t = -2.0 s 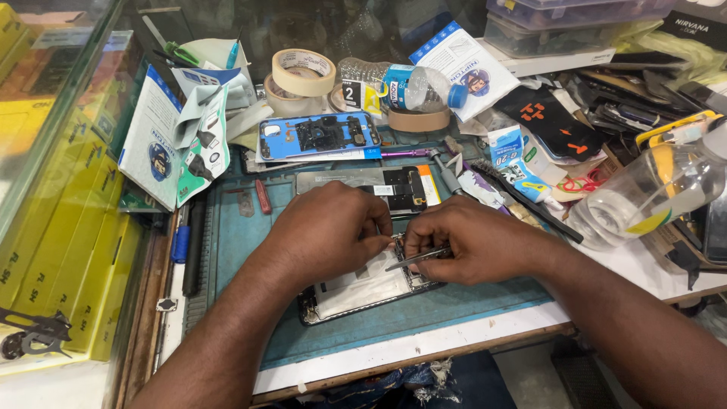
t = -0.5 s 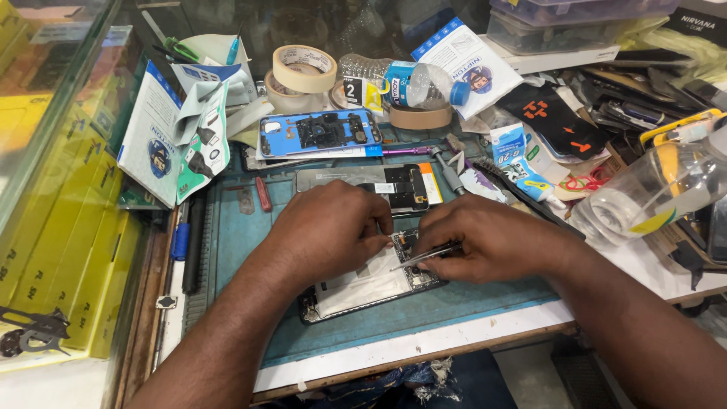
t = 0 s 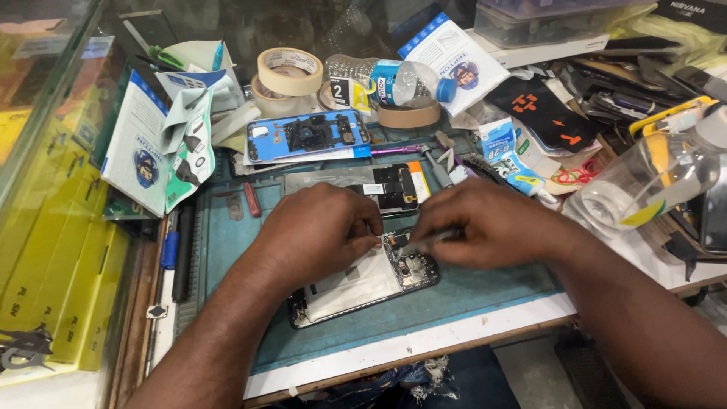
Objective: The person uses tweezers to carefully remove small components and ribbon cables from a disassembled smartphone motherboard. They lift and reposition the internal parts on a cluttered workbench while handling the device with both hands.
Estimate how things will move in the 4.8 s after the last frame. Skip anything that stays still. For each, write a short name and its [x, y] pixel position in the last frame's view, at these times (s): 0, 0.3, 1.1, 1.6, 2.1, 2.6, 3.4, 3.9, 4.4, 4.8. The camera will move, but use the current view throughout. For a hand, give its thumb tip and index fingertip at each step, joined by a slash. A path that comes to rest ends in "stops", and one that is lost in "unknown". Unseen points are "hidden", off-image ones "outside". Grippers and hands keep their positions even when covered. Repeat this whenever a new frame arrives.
metal tweezers: [426, 240] [425, 219] [427, 217] [427, 204] [434, 230] [437, 246] [440, 243] [429, 240] [431, 242] [451, 196]
left hand: [371, 252]/[374, 234] [379, 253]/[388, 235] [377, 242]/[372, 249] [393, 241]/[388, 232] [396, 241]/[387, 236] [399, 246]/[388, 239] [395, 250]/[390, 240] [394, 254]/[392, 237] [391, 249]/[392, 239] [367, 241]/[370, 225]
right hand: [429, 254]/[417, 245] [434, 230]/[423, 219] [436, 229]/[425, 217] [442, 216]/[435, 203] [438, 243]/[429, 233] [448, 259]/[437, 254] [451, 255]/[432, 245] [435, 262]/[439, 244] [436, 264]/[440, 248] [433, 209]/[437, 201]

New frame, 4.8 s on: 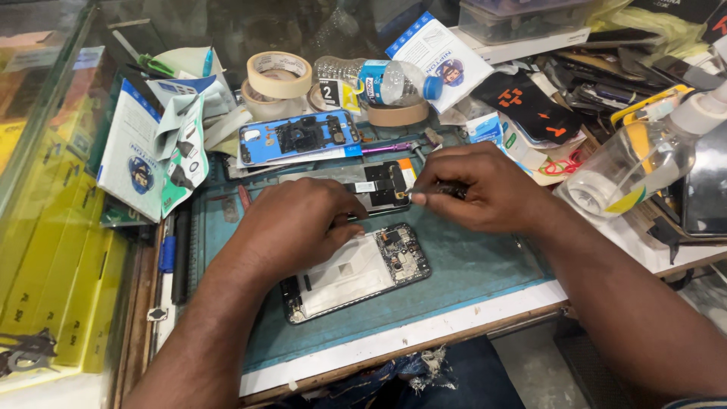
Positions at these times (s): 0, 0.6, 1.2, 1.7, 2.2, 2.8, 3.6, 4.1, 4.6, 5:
metal tweezers: [437, 190] [464, 162] [459, 195] [457, 194] [456, 204] [463, 196] [518, 216] [487, 312] [480, 313] [467, 312]
opened phone chassis with motherboard: [354, 273] [354, 273] [354, 273] [359, 272] [356, 274] [356, 278] [357, 286] [364, 287] [360, 286] [357, 288]
left hand: [358, 238]/[360, 222] [305, 189]/[294, 180] [295, 244]/[289, 235] [287, 287]/[275, 265] [343, 284]/[320, 240] [373, 306]/[370, 230] [377, 313]/[375, 239] [386, 318]/[372, 250] stops
right hand: [420, 203]/[424, 195] [454, 164]/[434, 179] [416, 198]/[425, 182] [415, 199]/[423, 187] [417, 205]/[417, 188] [425, 197]/[420, 176] [474, 194]/[474, 170] [449, 293]/[456, 273] [440, 290]/[447, 273] [432, 291]/[437, 274]

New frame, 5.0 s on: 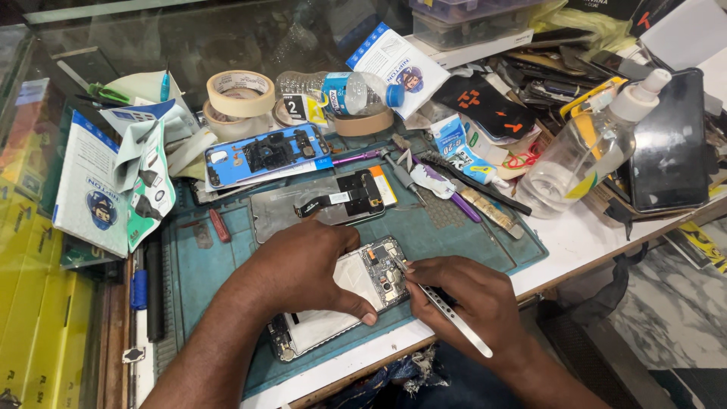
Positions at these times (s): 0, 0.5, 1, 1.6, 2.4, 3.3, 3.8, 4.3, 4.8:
metal tweezers: [446, 310] [448, 307] [441, 302] [442, 306] [443, 309] [450, 302] [459, 300] [459, 299] [452, 298]
right hand: [413, 294]/[416, 277] [413, 293]/[413, 275] [410, 290]/[412, 273] [408, 292]/[410, 271] [405, 288]/[409, 268] [410, 288]/[408, 264] [419, 283]/[417, 264] [417, 286]/[414, 266] [412, 287]/[411, 267]

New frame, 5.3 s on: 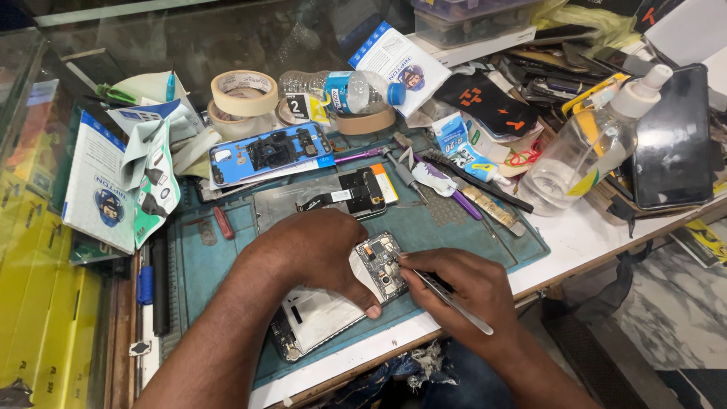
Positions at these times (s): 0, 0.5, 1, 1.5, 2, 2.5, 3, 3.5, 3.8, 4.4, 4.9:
metal tweezers: [446, 297] [445, 297] [445, 297] [446, 288] [448, 278] [445, 283] [442, 283] [440, 282] [457, 286] [443, 301] [440, 302]
right hand: [409, 280]/[407, 261] [408, 281]/[407, 262] [409, 282]/[405, 259] [409, 278]/[406, 253] [409, 267]/[404, 246] [407, 271]/[402, 249] [407, 272]/[402, 249] [406, 272]/[401, 250] [409, 275]/[406, 258] [397, 291]/[399, 272] [395, 291]/[396, 272]

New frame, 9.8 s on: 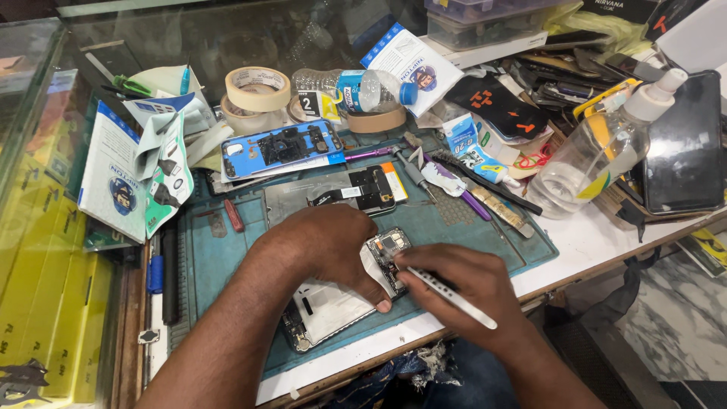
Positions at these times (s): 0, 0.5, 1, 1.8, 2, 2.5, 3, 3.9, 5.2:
metal tweezers: [446, 293] [469, 269] [466, 272] [467, 276] [468, 277] [484, 266] [485, 258] [457, 210] [416, 187]
left hand: [379, 316]/[348, 259] [379, 311]/[349, 257] [379, 312]/[352, 258] [378, 312]/[349, 257] [379, 311]/[350, 256] [375, 295]/[358, 255] [361, 275]/[360, 241] [366, 275]/[355, 248] [357, 266]/[351, 248]
right hand: [406, 280]/[404, 255] [427, 257]/[424, 246] [423, 261]/[423, 248] [423, 267]/[423, 252] [422, 269]/[421, 254] [436, 249]/[436, 238] [445, 252]/[446, 235] [429, 216]/[422, 203] [398, 212]/[396, 211]

